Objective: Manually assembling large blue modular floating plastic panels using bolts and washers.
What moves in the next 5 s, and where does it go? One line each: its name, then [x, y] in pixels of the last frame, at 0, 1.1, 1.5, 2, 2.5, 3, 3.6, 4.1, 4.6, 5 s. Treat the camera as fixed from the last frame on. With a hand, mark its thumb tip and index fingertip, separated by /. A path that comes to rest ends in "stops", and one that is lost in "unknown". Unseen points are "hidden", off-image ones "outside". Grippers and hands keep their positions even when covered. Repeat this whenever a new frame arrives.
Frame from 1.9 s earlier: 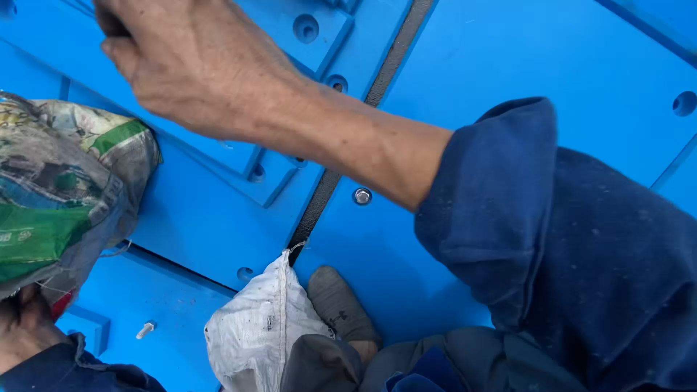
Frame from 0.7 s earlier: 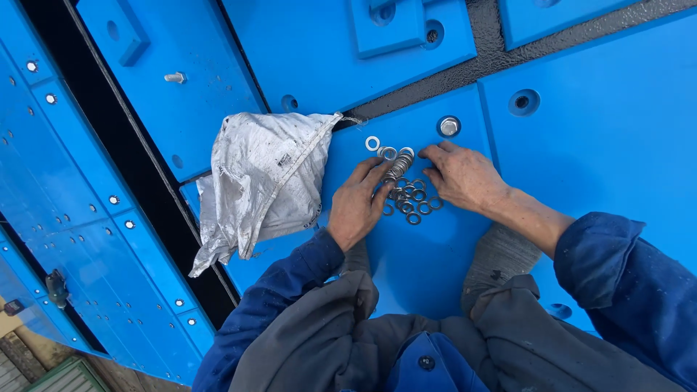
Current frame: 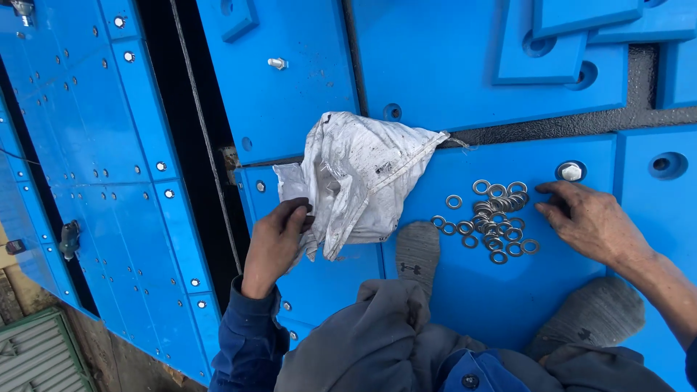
large blue four-hole panel: [667, 218] [667, 218] [667, 218] outside outside outside outside outside outside outside
steel hex bolt: hidden [285, 156] [504, 126] hidden hidden hidden hidden hidden hidden hidden
left hand: [300, 204]/[304, 196] [303, 163]/[276, 150] [522, 127]/[498, 124] [640, 89]/[660, 35] [636, 102]/[667, 53] [626, 117]/[656, 51] [647, 69]/[648, 28] [655, 78]/[649, 41] [655, 81]/[661, 40] [660, 77]/[661, 37]
right hand: [542, 210]/[545, 192] [531, 177]/[535, 167] [541, 183]/[536, 169] outside outside outside outside outside outside outside

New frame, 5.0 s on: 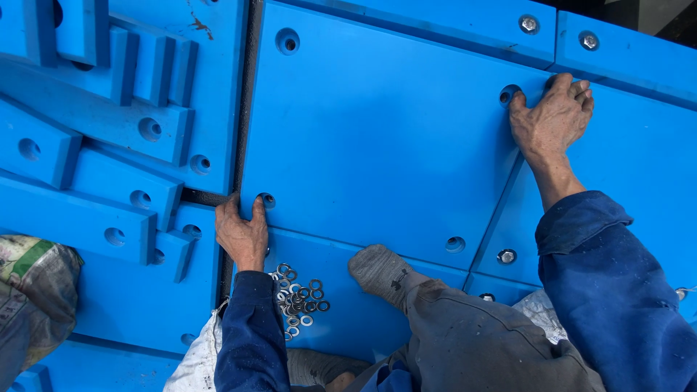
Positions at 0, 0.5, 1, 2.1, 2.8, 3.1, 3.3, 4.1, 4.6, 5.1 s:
large blue four-hole panel: [379, 144] [389, 144] [332, 125] stops
steel hex bolt: hidden hidden [243, 268] [251, 290] [240, 221] [239, 216] [238, 213] [245, 210] stops
steel washer pair: hidden hidden hidden [254, 283] [237, 223] hidden hidden hidden hidden hidden
left hand: [258, 201]/[235, 197] [264, 204]/[241, 199] [227, 330]/[219, 315] [248, 287]/[250, 281] [232, 222]/[240, 216] [231, 211]/[240, 203] [231, 220]/[234, 214] [257, 237]/[235, 218] stops
right hand: [517, 99]/[554, 88] [543, 99]/[574, 86] [365, 147]/[373, 129] [254, 292]/[246, 280] [244, 229]/[234, 221] [241, 215]/[227, 212] [249, 214]/[235, 216] [254, 206]/[243, 208] [257, 213]/[251, 205] [259, 216]/[251, 203]

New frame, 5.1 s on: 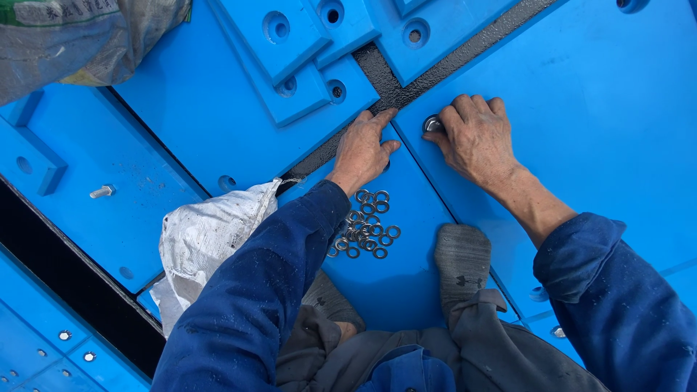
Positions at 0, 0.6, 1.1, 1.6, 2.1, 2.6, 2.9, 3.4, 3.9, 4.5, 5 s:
steel washer pair: hidden hidden hidden hidden hidden [392, 205] [395, 202] [398, 197] [401, 183] [441, 174] [454, 166]
left hand: [398, 148]/[395, 112] [398, 147]/[394, 113] [380, 147]/[372, 128] [341, 215]/[333, 200] [343, 212]/[340, 208] [249, 208]/[248, 199] [181, 265]/[187, 262] [227, 266]/[223, 258] [211, 235]/[214, 235] [160, 233]/[153, 222] [433, 184]/[437, 160]
right hand: [432, 139]/[441, 123] [431, 134]/[441, 126] [433, 130]/[436, 122] [428, 128]/[438, 121] [387, 217]/[385, 199] [390, 220]/[398, 210] [399, 199]/[408, 184] [406, 190]/[406, 176] [414, 175]/[412, 168] [450, 176]/[442, 164] [462, 173]/[454, 162]

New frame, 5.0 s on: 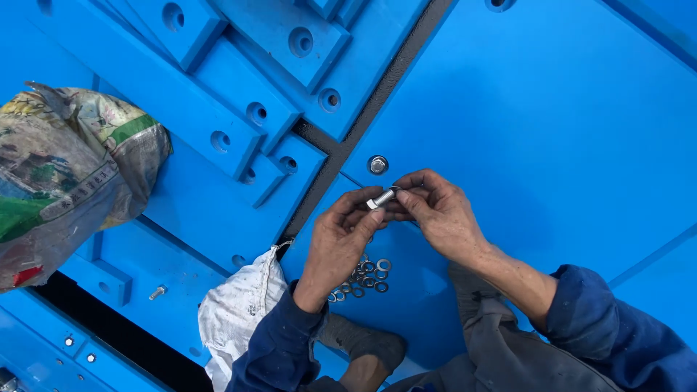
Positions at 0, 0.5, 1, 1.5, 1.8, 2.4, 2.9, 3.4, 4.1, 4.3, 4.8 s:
steel hex bolt: [380, 199] [369, 203] [419, 186] [488, 190] [485, 172] [537, 13] outside outside outside outside outside
steel washer pair: [396, 192] [392, 200] [418, 185] [466, 197] [468, 177] [502, 37] [495, 8] hidden hidden hidden hidden
left hand: [378, 217]/[377, 195] [353, 198]/[374, 198] [402, 192]/[397, 172] [467, 182]/[457, 174] [478, 195]/[466, 164] [431, 125]/[390, 86] [434, 120]/[391, 81] [431, 117]/[388, 80] [432, 118]/[389, 82] [430, 120]/[388, 83] [423, 120]/[386, 81]
right hand: [405, 194]/[396, 188] [405, 193]/[395, 192] [429, 185]/[414, 176] [469, 182]/[466, 170] [482, 176]/[474, 173] [510, 40]/[507, 30] [499, 0]/outside [498, 7]/outside [488, 7]/outside [492, 8]/outside [485, 11]/outside

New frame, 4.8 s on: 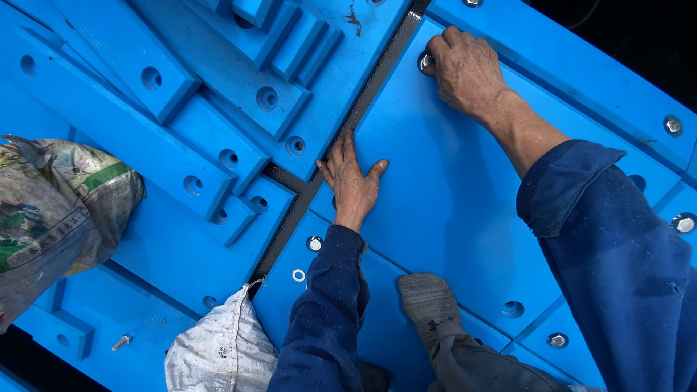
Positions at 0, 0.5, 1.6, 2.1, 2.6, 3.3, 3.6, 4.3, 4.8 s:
steel hex bolt: [426, 62] [408, 54] [417, 55] hidden hidden [493, 56] stops
steel hex bolt: hidden hidden hidden hidden hidden hidden outside outside [565, 346]
steel washer pair: hidden hidden hidden hidden hidden [351, 337] [404, 339] outside [570, 345]
left hand: [386, 164]/[348, 132] [383, 158]/[344, 130] [307, 194]/[300, 178] outside outside unknown
right hand: [428, 67]/[431, 53] [416, 57]/[425, 46] [425, 59]/[432, 47] unknown

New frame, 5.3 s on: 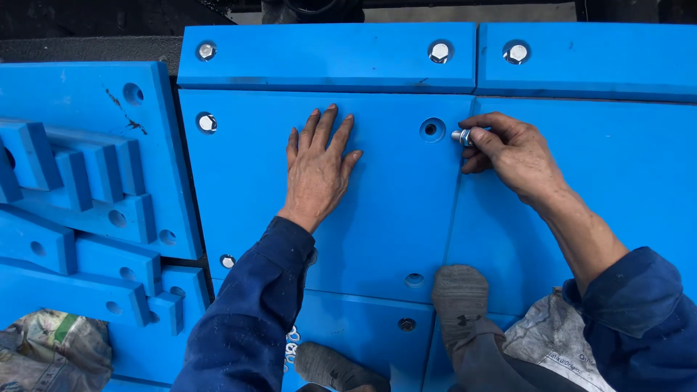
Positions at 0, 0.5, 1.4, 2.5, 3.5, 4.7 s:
steel hex bolt: [463, 137] [448, 140] [422, 135] [420, 135] stops
steel washer pair: [465, 137] [450, 141] hidden hidden hidden hidden
left hand: [359, 158]/[349, 123] [393, 121]/[375, 100] [395, 118]/[374, 100] [392, 118]/[373, 101] [392, 117]/[373, 101] [391, 130]/[378, 102]
right hand: [473, 134]/[462, 129] [446, 157]/[445, 134] [425, 149]/[422, 133] [426, 144]/[418, 134] [427, 141]/[424, 135] [413, 147]/[433, 139]

